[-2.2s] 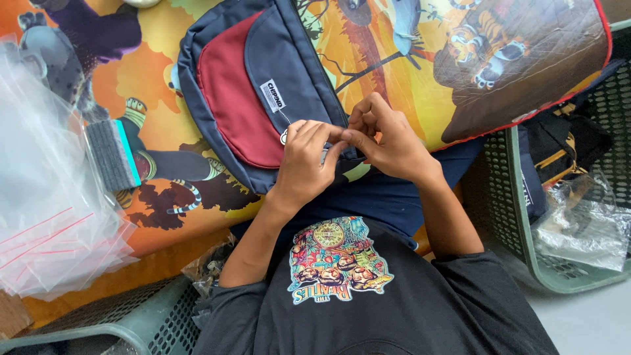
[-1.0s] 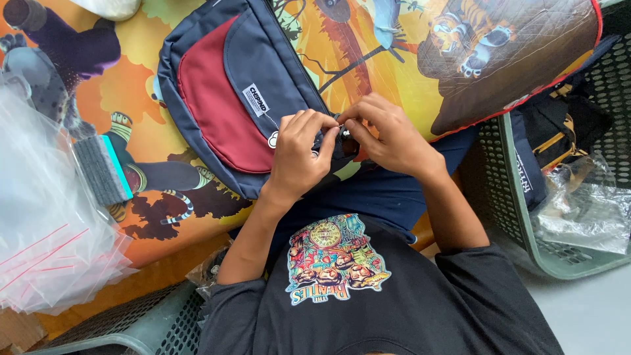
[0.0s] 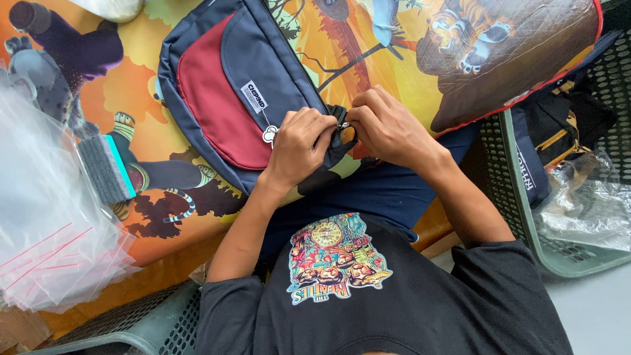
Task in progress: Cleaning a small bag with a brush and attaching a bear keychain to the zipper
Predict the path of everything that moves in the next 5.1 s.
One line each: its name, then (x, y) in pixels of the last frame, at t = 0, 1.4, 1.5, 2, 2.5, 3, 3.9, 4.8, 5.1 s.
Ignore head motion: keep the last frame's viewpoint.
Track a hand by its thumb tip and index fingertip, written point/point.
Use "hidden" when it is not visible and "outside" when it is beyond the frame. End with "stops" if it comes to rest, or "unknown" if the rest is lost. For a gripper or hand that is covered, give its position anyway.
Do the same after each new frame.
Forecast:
right hand: (354, 116)/(353, 117) (360, 128)/(359, 125) (348, 132)/(353, 126) (349, 138)/(353, 128) (349, 130)/(349, 127) (350, 124)/(350, 121) (347, 122)/(346, 118) stops

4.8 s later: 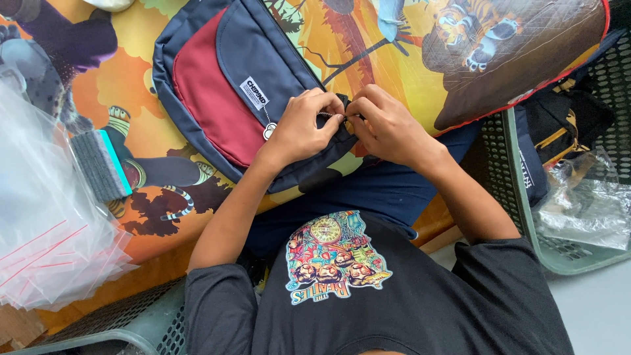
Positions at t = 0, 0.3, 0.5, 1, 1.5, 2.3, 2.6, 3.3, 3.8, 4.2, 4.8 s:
right hand: (353, 117)/(350, 114) (352, 116)/(350, 113) (352, 115)/(351, 113) (350, 117)/(350, 113) (351, 117)/(351, 114) (351, 115)/(351, 112) (351, 112)/(353, 109) (354, 113)/(357, 112) (355, 115)/(363, 118) (356, 125)/(357, 120) (351, 124)/(353, 125)

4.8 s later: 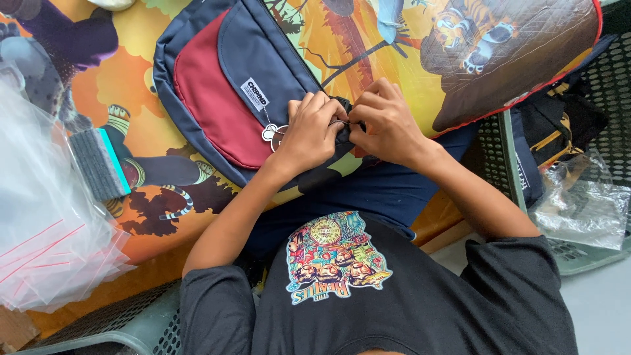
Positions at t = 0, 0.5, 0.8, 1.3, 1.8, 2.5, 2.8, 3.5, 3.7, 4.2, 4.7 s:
bear keychain tag: (278, 137) (282, 135) (307, 144) (299, 140) (289, 136) (302, 140) (301, 141) (294, 139) (303, 143) stops
left hand: (343, 126)/(343, 122) (339, 131)/(346, 118) (325, 142)/(329, 114) (291, 139)/(288, 141) (321, 126)/(320, 131) (323, 127)/(329, 121) (326, 128)/(328, 123) (328, 127)/(333, 134) (330, 135)/(331, 132) (320, 124)/(330, 119) (324, 123)/(326, 119)
right hand: (352, 124)/(353, 124) (358, 118)/(363, 124) (334, 125)/(337, 123) (315, 147)/(323, 115) (326, 143)/(326, 116) (344, 114)/(348, 88) (330, 114)/(327, 111) (329, 123)/(324, 121) (330, 125)/(326, 129) (327, 115)/(335, 116) (328, 118)/(329, 122)

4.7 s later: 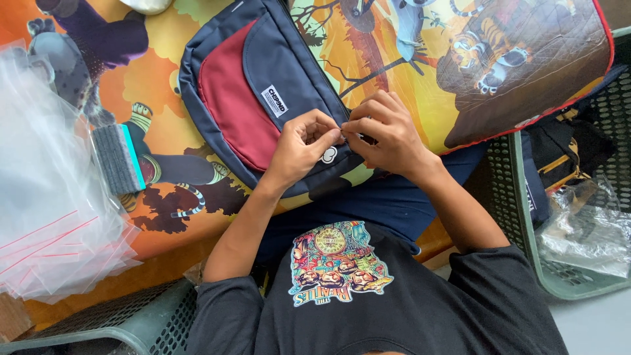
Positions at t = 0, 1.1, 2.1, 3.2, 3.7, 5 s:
left hand: (341, 131)/(343, 127) (336, 130)/(337, 127) (328, 130)/(329, 136) (327, 129)/(329, 132) (327, 130)/(330, 134) (330, 130)/(334, 130)
right hand: (346, 127)/(347, 130) (340, 124)/(342, 134) (334, 126)/(334, 132) (338, 122)/(334, 124) (335, 127)/(335, 129) (338, 123)/(343, 125)

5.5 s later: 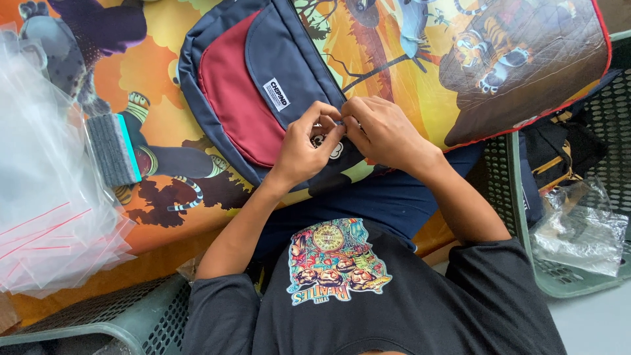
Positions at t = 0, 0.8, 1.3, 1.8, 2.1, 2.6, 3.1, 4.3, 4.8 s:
navy and red small bag: (266, 93) (270, 93) (270, 93) (270, 93) (271, 93) (268, 104) (275, 123) (438, 26) (437, 27)
bear keychain tag: (324, 145) (324, 146) (323, 146) (321, 147) (313, 143) outside stops
left hand: (344, 128)/(341, 119) (340, 130)/(341, 131) (339, 130)/(342, 127) (337, 130)/(338, 131) (342, 136)/(338, 119) (357, 209)/(353, 181) (264, 232)/(245, 202) (347, 38)/(351, 2) (125, 228)/(124, 210)
right hand: (346, 118)/(349, 121) (349, 122)/(349, 124) (351, 118)/(354, 121) (353, 123)/(353, 128) (350, 127)/(352, 127) (264, 57)/(264, 38) (319, 72)/(349, 54) (470, 104)/(478, 116) unknown

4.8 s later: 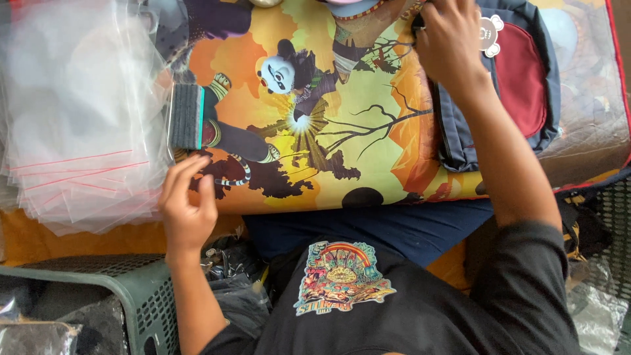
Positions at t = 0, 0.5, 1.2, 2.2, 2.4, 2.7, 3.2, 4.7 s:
navy and red small bag: (499, 87) (500, 87) (522, 91) (499, 89) (485, 69) (458, 84) stops
purple pen: hidden hidden hidden (556, 144) (560, 121) (428, 127) (163, 140) (338, 132)
clear plastic zip bag: hidden hidden hidden hidden hidden hidden (88, 160) (331, 115)
left hand: (205, 175)/(209, 160) (196, 166)/(202, 156) (226, 140)/(232, 133) (170, 145)/(155, 133) (140, 164)/(120, 141) (104, 180)/(72, 156) (94, 162)/(97, 162) (292, 122)/(293, 97)

